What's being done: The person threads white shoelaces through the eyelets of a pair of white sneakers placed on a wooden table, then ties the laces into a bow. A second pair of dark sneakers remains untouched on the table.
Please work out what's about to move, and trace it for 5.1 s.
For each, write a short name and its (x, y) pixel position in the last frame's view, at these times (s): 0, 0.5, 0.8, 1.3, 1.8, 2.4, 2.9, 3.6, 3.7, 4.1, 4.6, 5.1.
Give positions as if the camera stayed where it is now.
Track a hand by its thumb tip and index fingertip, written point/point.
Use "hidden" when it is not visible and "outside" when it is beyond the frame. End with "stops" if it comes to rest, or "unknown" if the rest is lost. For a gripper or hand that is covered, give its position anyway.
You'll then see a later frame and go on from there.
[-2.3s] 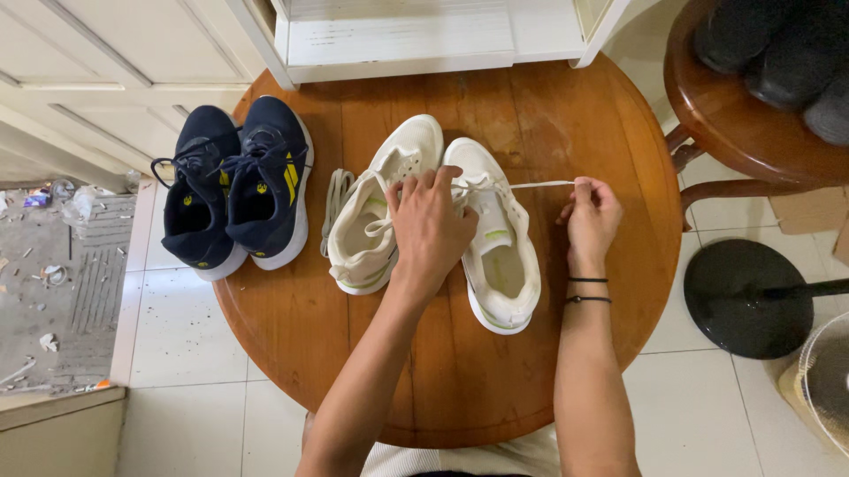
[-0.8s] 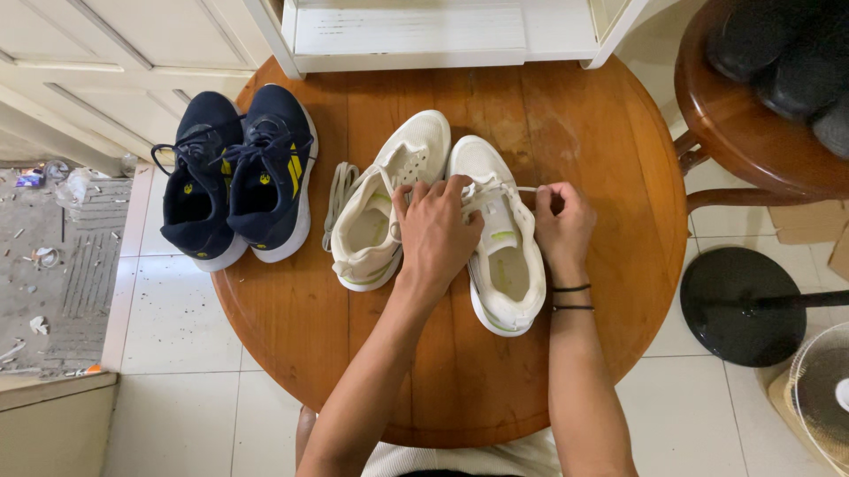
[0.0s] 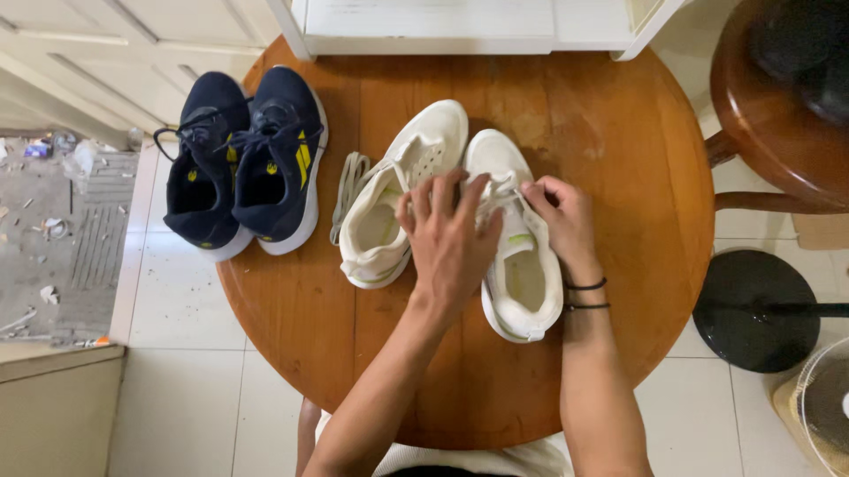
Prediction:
left hand: (498, 223)/(490, 194) (493, 251)/(474, 244) (493, 241)/(480, 227) (494, 245)/(475, 250) (494, 249)/(474, 211) (492, 248)/(462, 201) (491, 250)/(455, 198) (494, 250)/(452, 197) (493, 249)/(452, 196) (493, 249)/(452, 197) (490, 248)/(462, 202) (487, 249)/(471, 204)
right hand: (522, 186)/(522, 202) (527, 196)/(526, 209) (555, 192)/(557, 209) (536, 196)/(538, 183) (525, 200)/(520, 203) (581, 187)/(569, 191) (556, 192)/(547, 196) (538, 203)/(540, 206) (545, 202)/(548, 205) (552, 209)/(561, 213) (535, 201)/(547, 176) (534, 203)/(533, 208)

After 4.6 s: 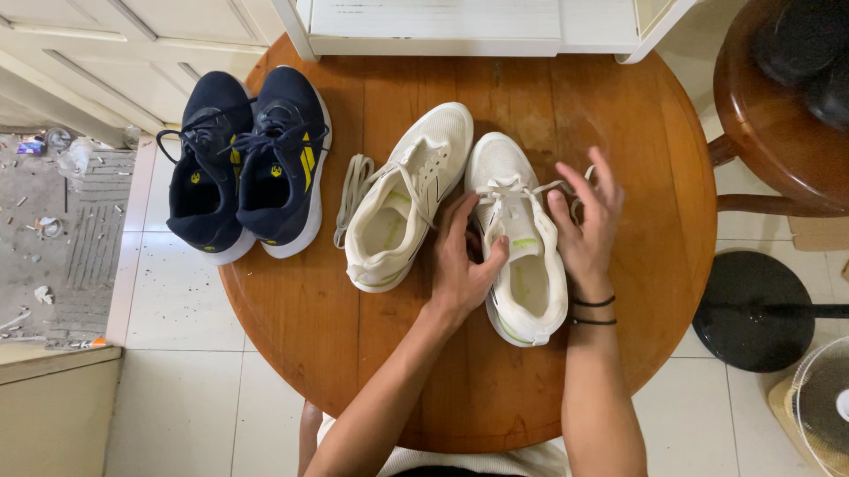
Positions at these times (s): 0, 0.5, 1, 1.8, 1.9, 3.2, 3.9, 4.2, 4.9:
white shoelace: (523, 191) (521, 192) (530, 189) (518, 191) (520, 190) (522, 193) (572, 186) (585, 171) (574, 202)
left hand: (502, 242)/(474, 194) (499, 243)/(483, 196) (499, 243)/(484, 200) (475, 205)/(479, 213) (469, 204)/(475, 215) (494, 223)/(484, 201) (566, 186)/(561, 184) (579, 175)/(577, 169) (540, 209)/(538, 212)
right hand: (548, 194)/(562, 168) (546, 196)/(544, 200) (587, 189)/(586, 197) (545, 191)/(541, 199) (554, 187)/(549, 198) (558, 198)/(555, 191) (597, 188)/(616, 176) (586, 197)/(588, 200) (620, 183)/(599, 180)

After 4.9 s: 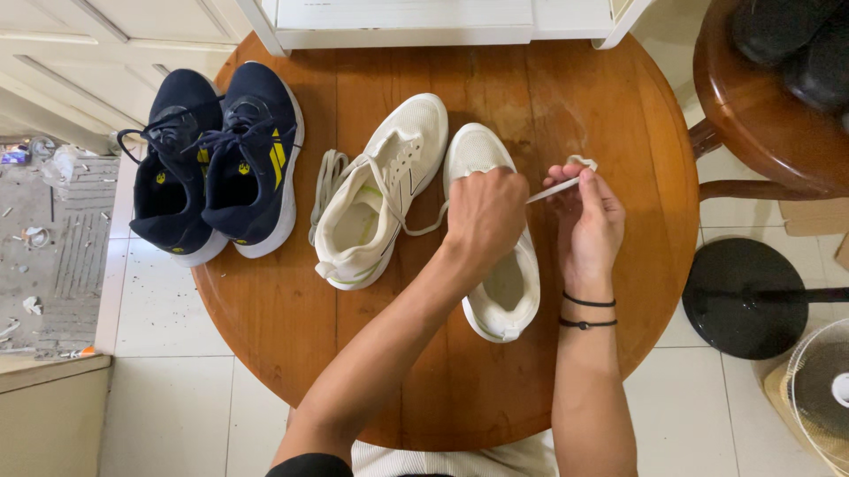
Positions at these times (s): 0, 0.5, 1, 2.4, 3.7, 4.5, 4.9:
white shoelace: (544, 193) (518, 159) (537, 179) (546, 210) (477, 193) stops
left hand: (510, 201)/(508, 204) (471, 153)/(457, 162) (478, 172)/(462, 152) (539, 208)/(525, 178) (463, 219)/(465, 209) (461, 215)/(467, 204) (463, 212)/(469, 209)
right hand: (589, 173)/(568, 170) (628, 174)/(612, 168) (652, 182)/(634, 169) (658, 180)/(631, 181) (480, 211)/(481, 208) stops

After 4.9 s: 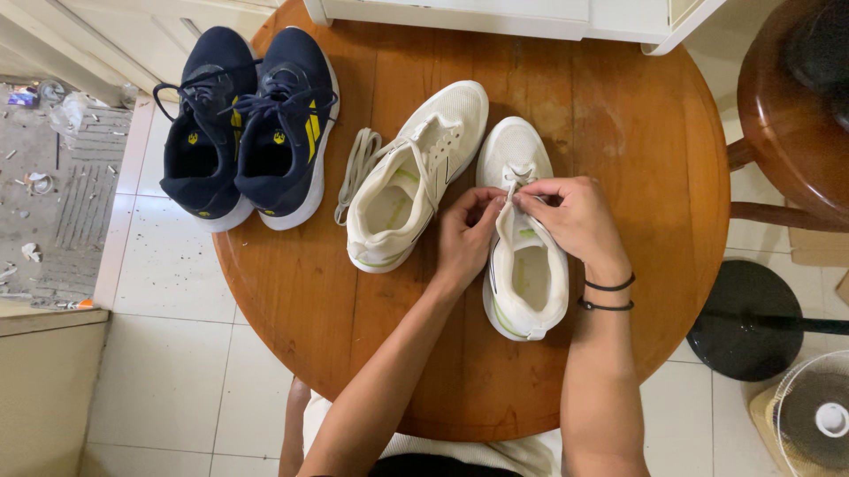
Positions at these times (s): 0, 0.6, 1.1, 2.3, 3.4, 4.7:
left hand: (501, 201)/(506, 199) (471, 198)/(478, 199) (501, 205)/(495, 178) (500, 204)/(504, 188) (503, 207)/(501, 194) (506, 202)/(500, 195)
right hand: (519, 200)/(519, 195) (520, 197)/(520, 186) (524, 196)/(522, 186) (525, 200)/(525, 187) (543, 192)/(542, 177) (556, 172)/(557, 163)

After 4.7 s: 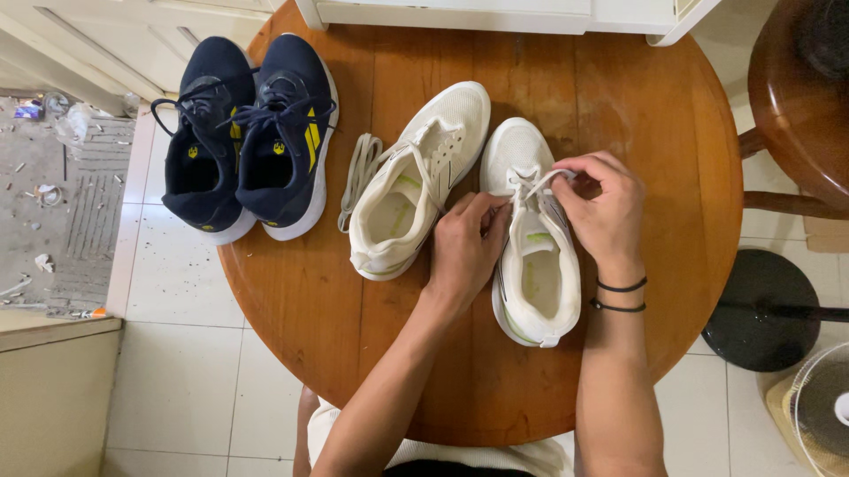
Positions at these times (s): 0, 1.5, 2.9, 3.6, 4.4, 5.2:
left hand: (507, 210)/(500, 204) (494, 221)/(486, 228) (477, 229)/(473, 227) (502, 214)/(494, 210) (480, 229)/(475, 224) (491, 218)/(483, 220)
right hand: (558, 178)/(558, 168) (555, 177)/(557, 169) (562, 174)/(567, 167) (556, 176)/(562, 167) (538, 192)/(543, 176) (558, 185)/(545, 176)

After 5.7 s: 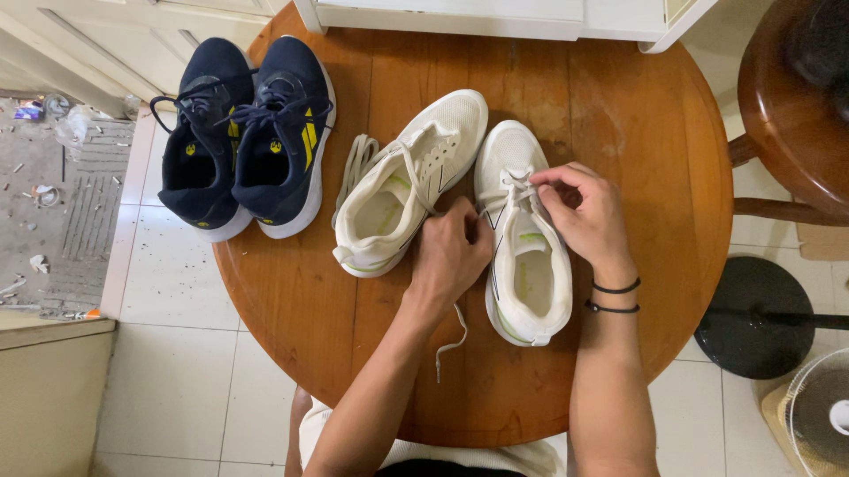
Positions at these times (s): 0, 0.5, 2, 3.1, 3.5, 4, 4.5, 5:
white shoelace: (515, 193) (514, 193) (516, 191) (489, 202) (494, 188) (518, 185) (498, 172) (505, 165)
left hand: (485, 220)/(475, 221) (502, 209)/(498, 200) (505, 203)/(489, 173) (506, 236)/(495, 229) (518, 204)/(516, 191) (481, 217)/(481, 221) (525, 220)/(491, 159) (484, 195)/(476, 211)
right hand: (542, 187)/(534, 180) (525, 205)/(525, 188) (546, 199)/(551, 196) (507, 200)/(511, 190) (502, 195)/(509, 189) (555, 153)/(549, 176) (501, 152)/(494, 167) (520, 126)/(511, 149)

